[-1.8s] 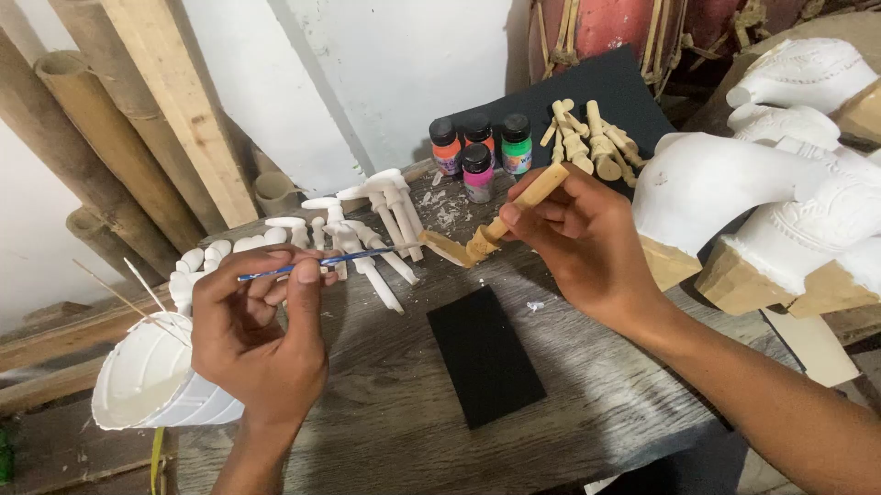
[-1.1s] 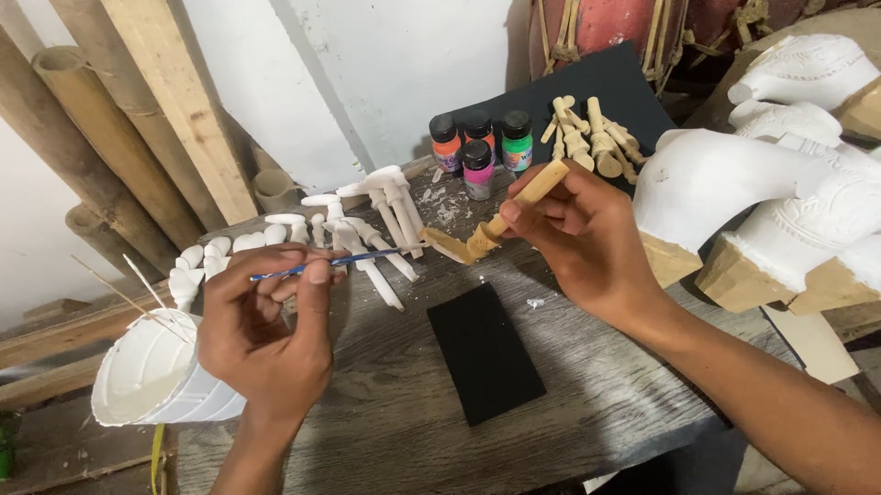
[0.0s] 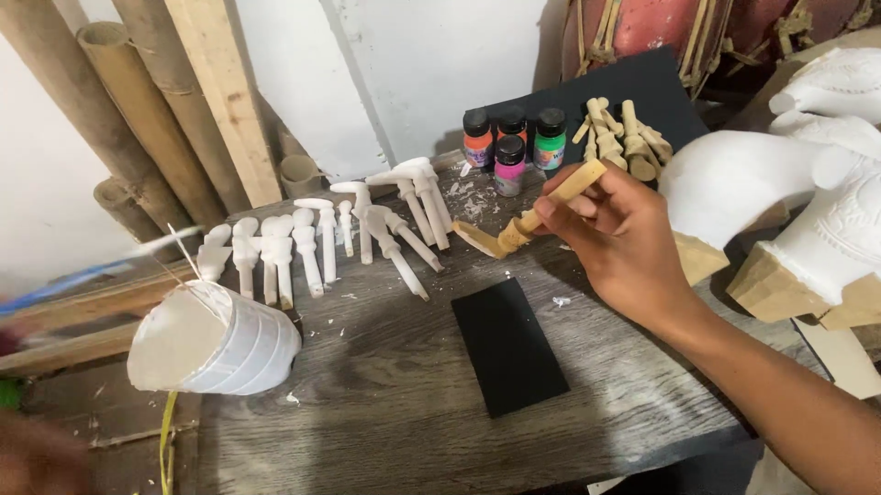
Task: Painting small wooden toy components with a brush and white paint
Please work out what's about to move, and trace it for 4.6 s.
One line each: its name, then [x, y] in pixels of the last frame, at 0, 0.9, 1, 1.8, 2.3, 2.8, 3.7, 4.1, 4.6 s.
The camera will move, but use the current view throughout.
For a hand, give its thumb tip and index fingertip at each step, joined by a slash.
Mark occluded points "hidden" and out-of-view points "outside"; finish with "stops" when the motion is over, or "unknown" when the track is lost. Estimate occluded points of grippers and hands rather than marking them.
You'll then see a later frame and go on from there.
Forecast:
thin blue paintbrush: [94, 271] [174, 338] [181, 340] [115, 319] [105, 323] [106, 291] [368, 230] [366, 237] [374, 239]
left hand: [19, 307]/[23, 307] [169, 326]/[163, 325] [176, 331]/[173, 332] [99, 304]/[73, 295] [83, 311]/[59, 299] outside/[28, 300] [339, 223]/[317, 218] [335, 233]/[312, 230] [346, 239]/[321, 236]

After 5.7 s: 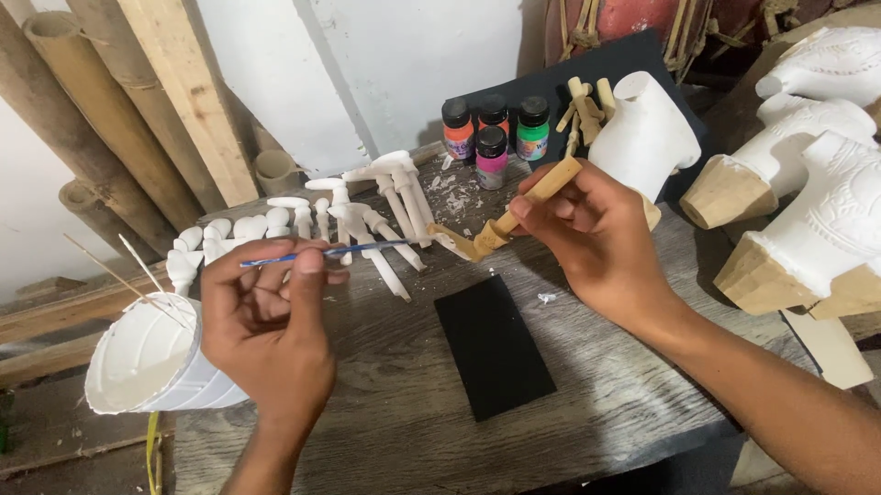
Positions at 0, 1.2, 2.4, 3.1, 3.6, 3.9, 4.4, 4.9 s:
thin blue paintbrush: [336, 250] [376, 269] [339, 265] [333, 265] [333, 266] [329, 263] [332, 257] [333, 244]
left hand: [306, 255]/[281, 252] [344, 275]/[317, 275] [307, 270]/[279, 277] [298, 272]/[266, 281] [299, 274]/[267, 279] [296, 271]/[265, 279] [297, 267]/[266, 273] [296, 253]/[266, 259]
right hand: [518, 207]/[523, 197] [521, 205]/[526, 194] [526, 200]/[526, 193] [528, 195]/[527, 191] [529, 198]/[527, 191] [529, 199]/[526, 191] [532, 196]/[530, 187] [533, 194]/[535, 182]

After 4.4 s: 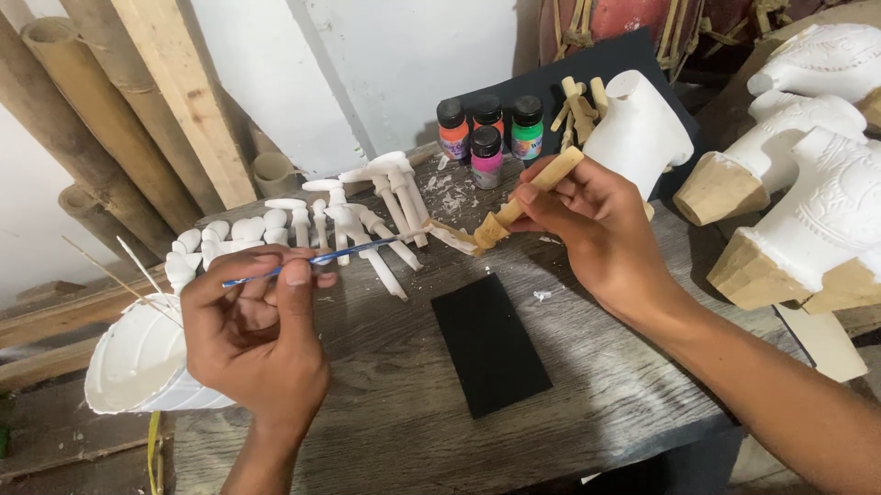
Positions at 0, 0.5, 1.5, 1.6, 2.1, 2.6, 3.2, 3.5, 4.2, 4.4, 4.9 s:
thin blue paintbrush: [326, 257] [327, 244] [312, 207] [311, 201] [327, 210] [330, 222] [330, 224] [328, 223] [325, 223] [324, 226] [343, 243]
carved wooden puppet limb: [511, 212] [513, 209] [512, 185] [512, 177] [512, 186] [511, 192] stops
left hand: [292, 267]/[261, 273] [290, 253]/[261, 260] [273, 212]/[242, 214] [271, 207]/[239, 211] [290, 215]/[261, 217] [296, 231]/[268, 228] [293, 229]/[266, 230] [292, 229]/[267, 229] [289, 231]/[262, 230] [289, 233]/[260, 233] [314, 250]/[287, 257]
right hand: [524, 195]/[522, 186] [525, 193]/[527, 181] [526, 172]/[521, 166] [526, 158]/[521, 155] [527, 164]/[519, 158] [528, 173]/[521, 170] [527, 175]/[522, 166] [526, 171]/[521, 166] [522, 177]/[517, 173] [520, 179]/[520, 170] [523, 176]/[523, 169]

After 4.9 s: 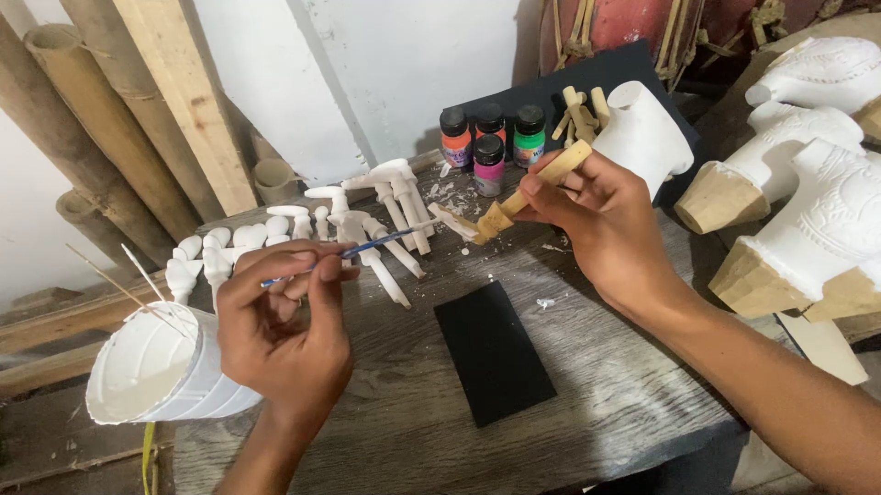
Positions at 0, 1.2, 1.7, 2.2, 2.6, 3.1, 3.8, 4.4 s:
thin blue paintbrush: [351, 252] [334, 241] [374, 271] [367, 273] [362, 266] [392, 278] [360, 266] [375, 271]
left hand: [322, 258]/[295, 265] [300, 248]/[273, 253] [348, 277]/[319, 286] [335, 282]/[317, 286] [336, 275]/[312, 279] [371, 281]/[347, 292] [339, 275]/[312, 278] [345, 277]/[317, 286]

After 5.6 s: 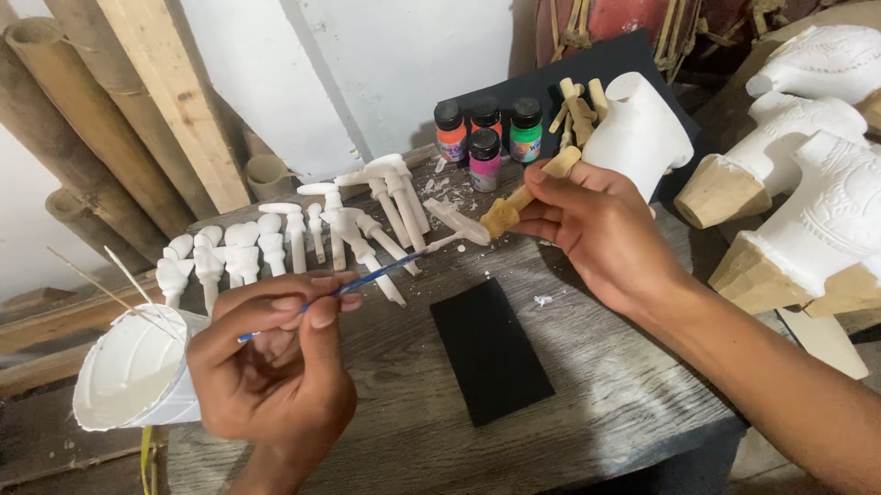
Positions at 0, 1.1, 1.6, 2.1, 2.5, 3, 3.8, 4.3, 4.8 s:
thin blue paintbrush: [350, 286] [323, 277] [358, 282] [362, 282] [327, 265] [348, 273] [360, 282] [356, 282] [370, 285]
carved wooden puppet limb: [509, 208] [505, 215] [501, 218] [502, 220] [500, 223] [497, 228] stops
left hand: [314, 298]/[279, 318] [292, 289]/[250, 305] [335, 288]/[307, 298] [342, 284]/[318, 296] [303, 270]/[270, 283] [334, 280]/[304, 283] [347, 287]/[328, 303] [344, 289]/[326, 303] [354, 292]/[343, 304]
right hand: [534, 181]/[523, 188] [526, 186]/[513, 197] [515, 206]/[518, 195] [518, 211]/[524, 196] [515, 212]/[525, 202] [512, 222]/[519, 208] stops

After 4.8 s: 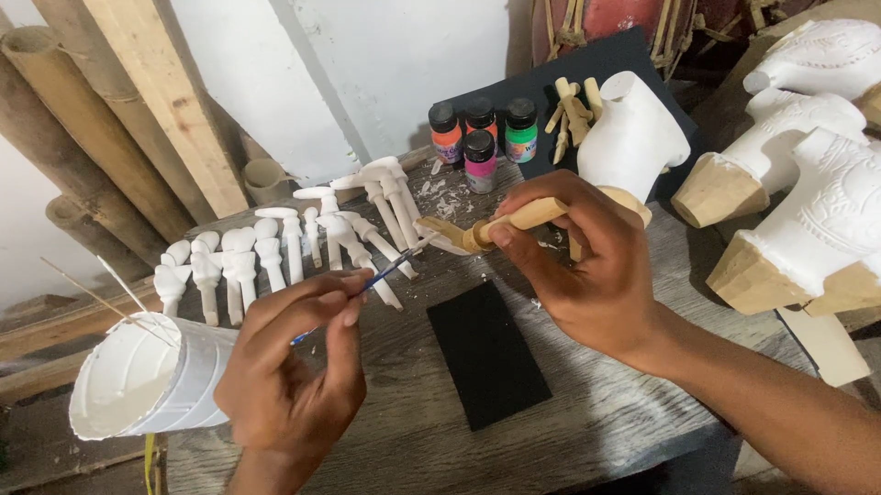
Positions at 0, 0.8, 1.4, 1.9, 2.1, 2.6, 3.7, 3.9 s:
thin blue paintbrush: [363, 289] [357, 284] [354, 281] [403, 293] [394, 290] [382, 293] [374, 293] [376, 289]
left hand: [347, 296]/[336, 308] [342, 291]/[333, 301] [335, 300]/[330, 297] [375, 334]/[365, 335] [376, 312]/[363, 312] [362, 316]/[354, 324] [353, 310]/[341, 319] [359, 307]/[345, 317]

